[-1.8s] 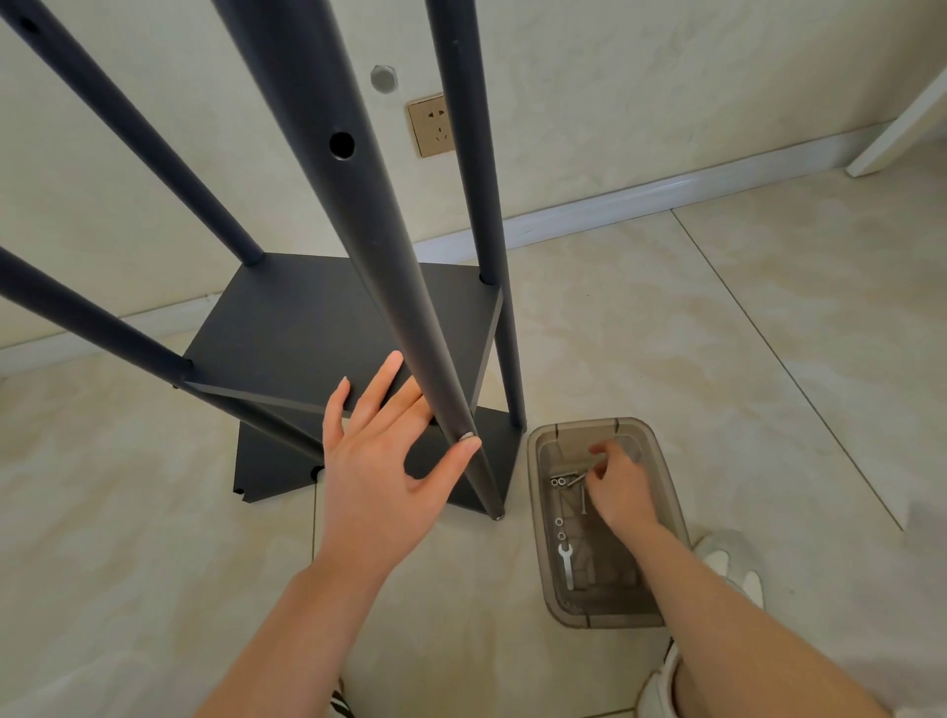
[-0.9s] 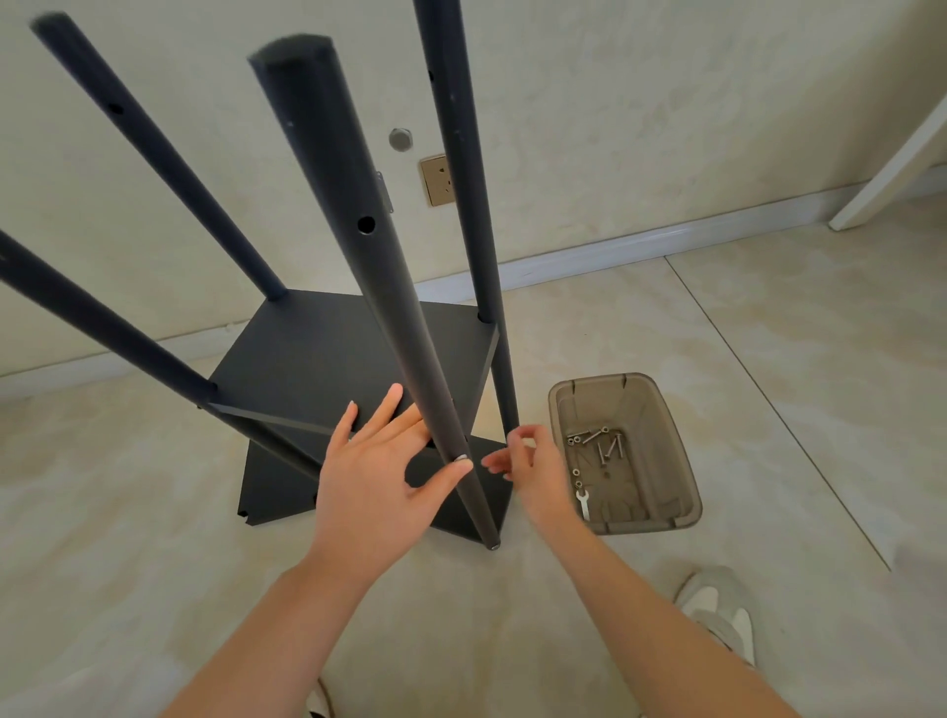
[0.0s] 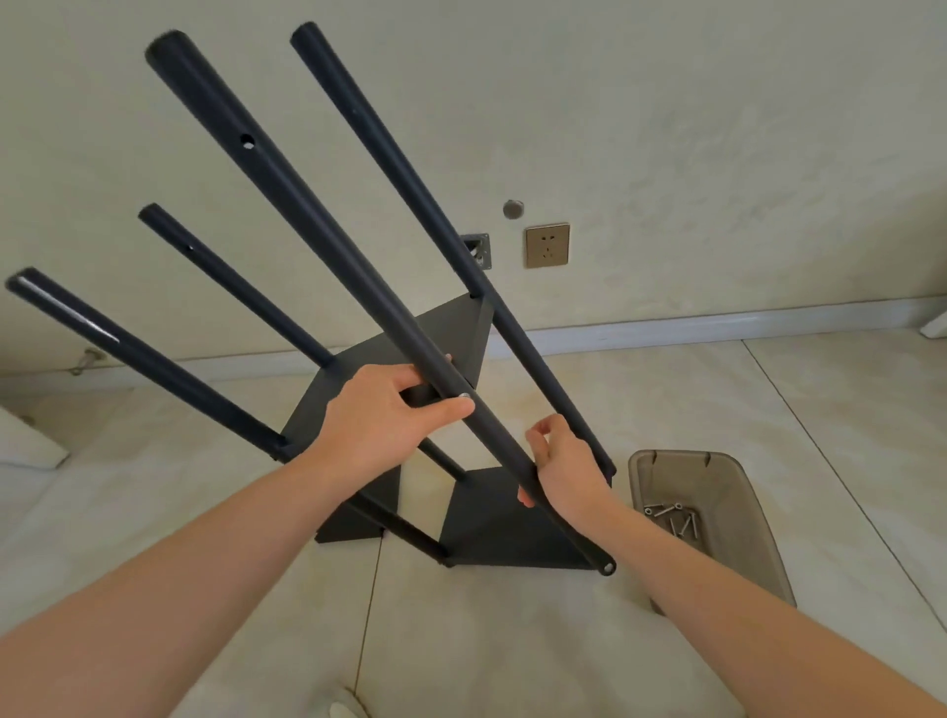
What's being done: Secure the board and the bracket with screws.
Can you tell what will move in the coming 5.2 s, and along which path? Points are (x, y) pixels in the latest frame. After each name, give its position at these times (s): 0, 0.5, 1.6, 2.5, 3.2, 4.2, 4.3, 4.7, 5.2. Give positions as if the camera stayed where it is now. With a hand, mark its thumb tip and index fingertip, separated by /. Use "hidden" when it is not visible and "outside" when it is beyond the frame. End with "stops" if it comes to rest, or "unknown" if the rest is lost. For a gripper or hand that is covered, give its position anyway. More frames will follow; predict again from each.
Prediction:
black metal shelf rack: (407, 378) (334, 440) (325, 501) (326, 515) (328, 517) (327, 538) stops
left hand: (470, 399)/(458, 381) (338, 416)/(343, 412) (325, 521)/(331, 521) (324, 551)/(315, 550) (328, 560)/(311, 562) (333, 604)/(328, 524) (335, 604)/(336, 512) stops
right hand: (525, 450)/(527, 436) (469, 408)/(469, 408) (437, 456)/(440, 451) (442, 484)/(445, 481) (320, 426)/(327, 432) (316, 453)/(324, 461) (318, 454)/(327, 462) (320, 456)/(323, 460) (369, 534)/(359, 528)

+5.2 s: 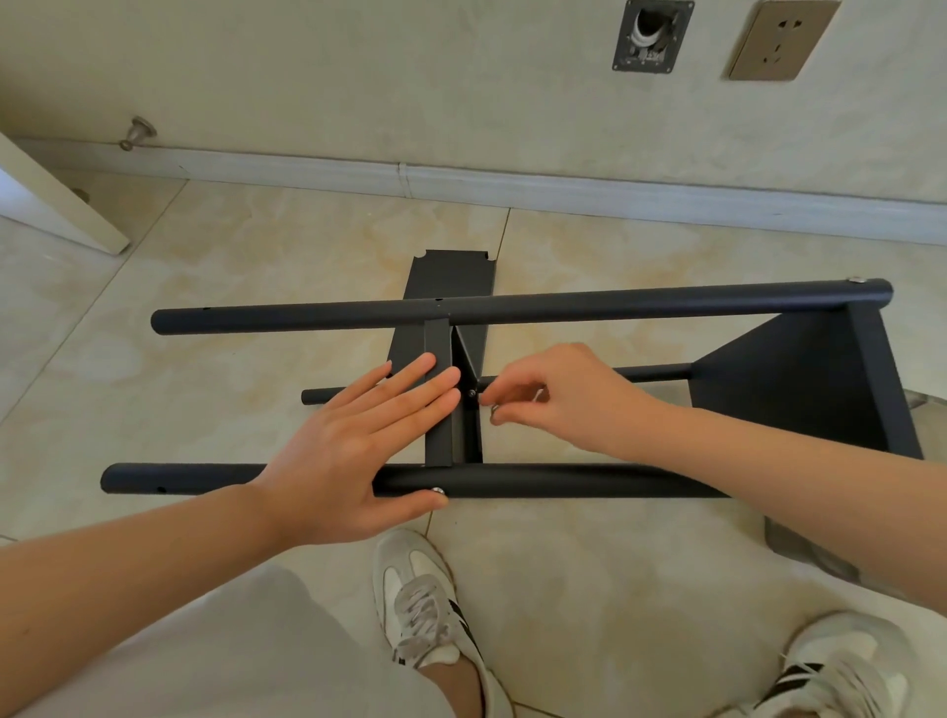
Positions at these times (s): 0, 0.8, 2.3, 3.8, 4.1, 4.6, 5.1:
right hand: (489, 412)/(474, 402) (448, 444)/(440, 449) (441, 450)/(447, 463) stops

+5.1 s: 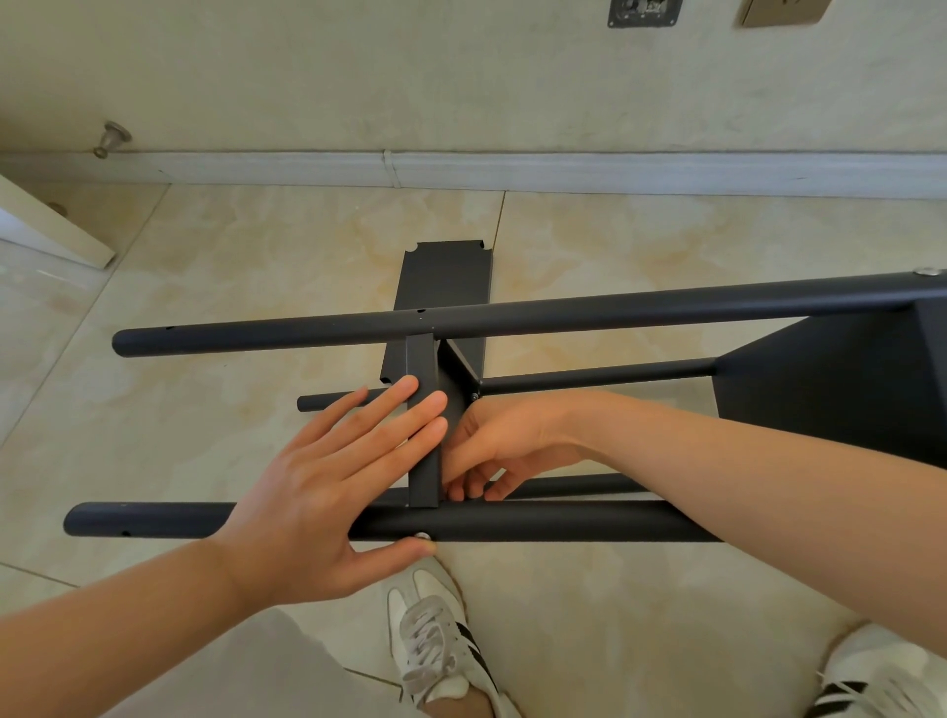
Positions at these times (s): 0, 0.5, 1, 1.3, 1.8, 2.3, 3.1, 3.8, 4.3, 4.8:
right hand: (428, 482)/(434, 497) (430, 481)/(437, 496) (434, 482)/(439, 496) (428, 481)/(430, 499) (432, 485)/(436, 497) (438, 490)/(437, 500) (427, 485)/(431, 498) (440, 483)/(431, 491) (444, 480)/(434, 479) (496, 530)/(485, 512)

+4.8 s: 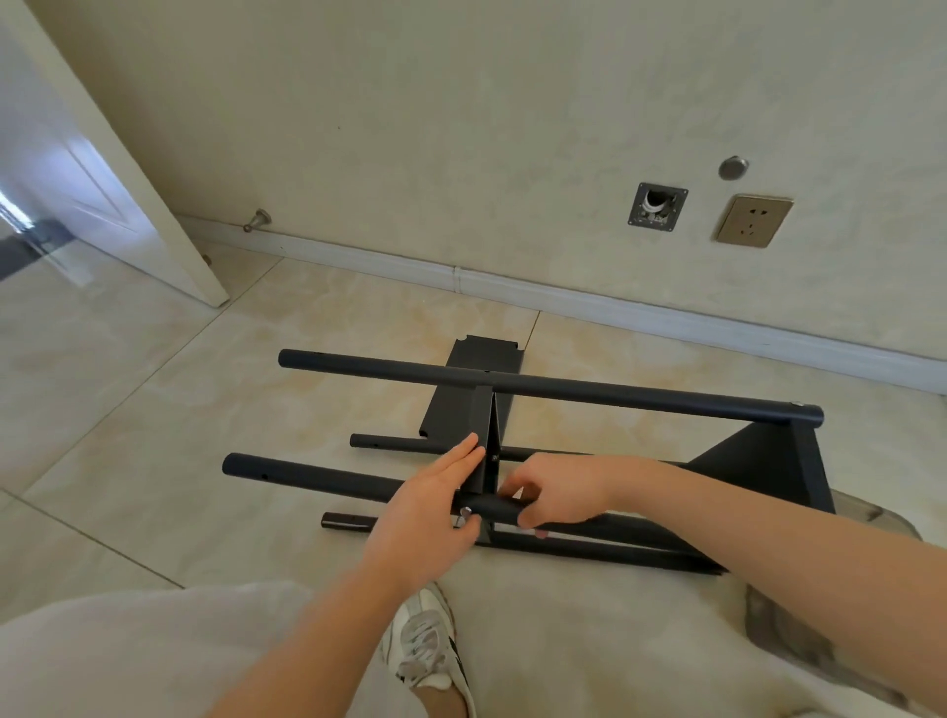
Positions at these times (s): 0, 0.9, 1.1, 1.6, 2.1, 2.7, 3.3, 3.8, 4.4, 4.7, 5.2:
black metal shelf rack: (479, 456) (484, 451) (487, 433) (496, 370) (570, 354) (673, 343) (690, 334) (671, 349) (666, 359) (679, 357) (651, 353)
left hand: (481, 511)/(484, 435) (408, 449)/(412, 450) (407, 426)/(412, 425) (451, 271)/(445, 267) (587, 242)/(572, 219) (698, 261)/(705, 223) (691, 286)/(704, 252) (648, 326)/(653, 297) (613, 361)/(591, 361) (720, 460)/(695, 484) (752, 490)/(692, 408)
right hand: (512, 520)/(504, 514) (533, 478)/(526, 494) (530, 466)/(514, 467) (594, 360)/(581, 355) (755, 261)/(762, 223) (830, 328)/(882, 219) (820, 362)/(900, 250) (826, 343)/(886, 262) (815, 383)/(858, 325) (820, 387)/(839, 357) (790, 388)/(780, 333)

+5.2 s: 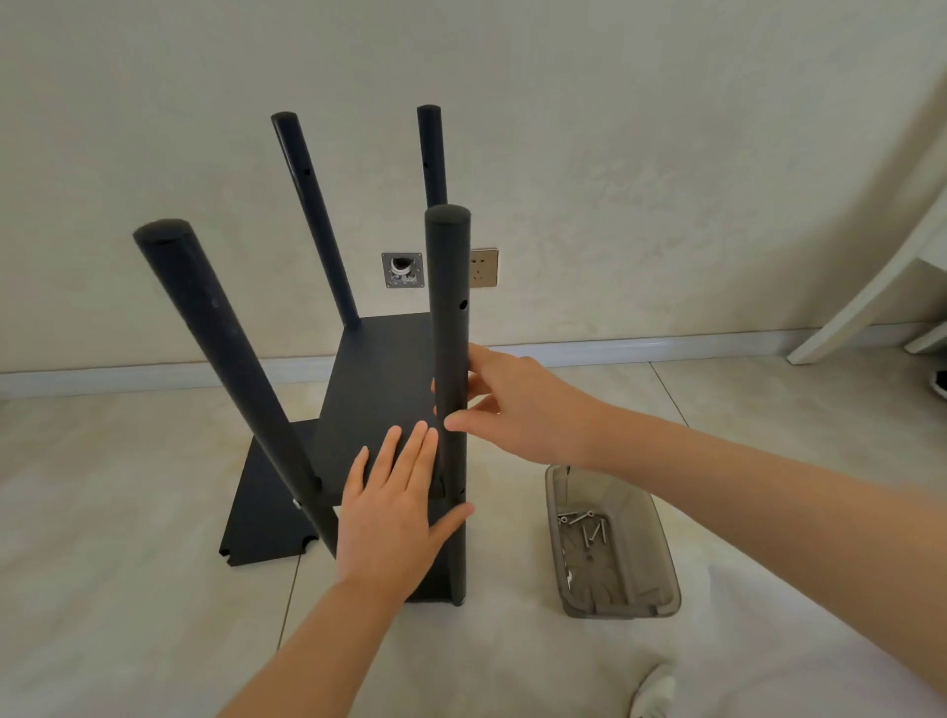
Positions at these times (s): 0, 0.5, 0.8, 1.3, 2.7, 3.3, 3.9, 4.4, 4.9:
silver screw: hidden hidden hidden hidden hidden hidden (515, 580) (488, 509) (471, 508)
right hand: (439, 410)/(427, 368) (549, 483)/(534, 471) (556, 529)/(573, 538) (540, 593)/(557, 579) (519, 632)/(526, 601) (543, 654)/(531, 642) (509, 592)/(509, 575) (497, 524)/(495, 505) (483, 521)/(474, 503)

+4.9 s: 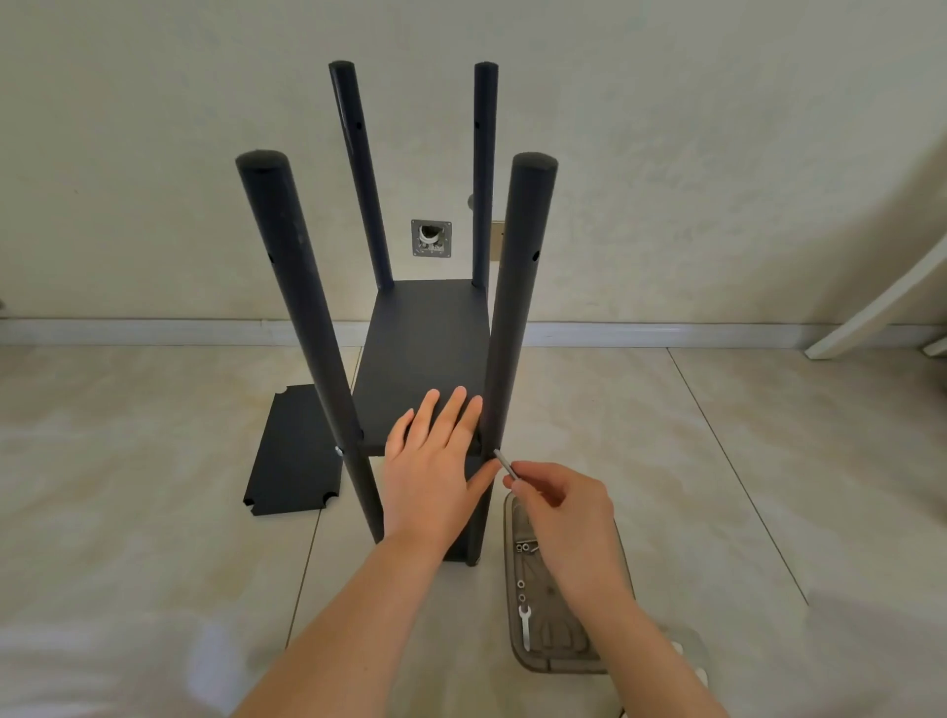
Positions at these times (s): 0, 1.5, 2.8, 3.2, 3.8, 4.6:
left hand: (494, 454)/(465, 402) (465, 460)/(468, 454) (470, 436)/(475, 439) (471, 435)/(477, 445) (471, 435)/(475, 442) (467, 432)/(471, 436)
right hand: (518, 477)/(509, 461) (511, 466)/(502, 451) (505, 456)/(502, 443) (508, 451)/(502, 449) (508, 451)/(502, 449) (502, 444)/(504, 429)

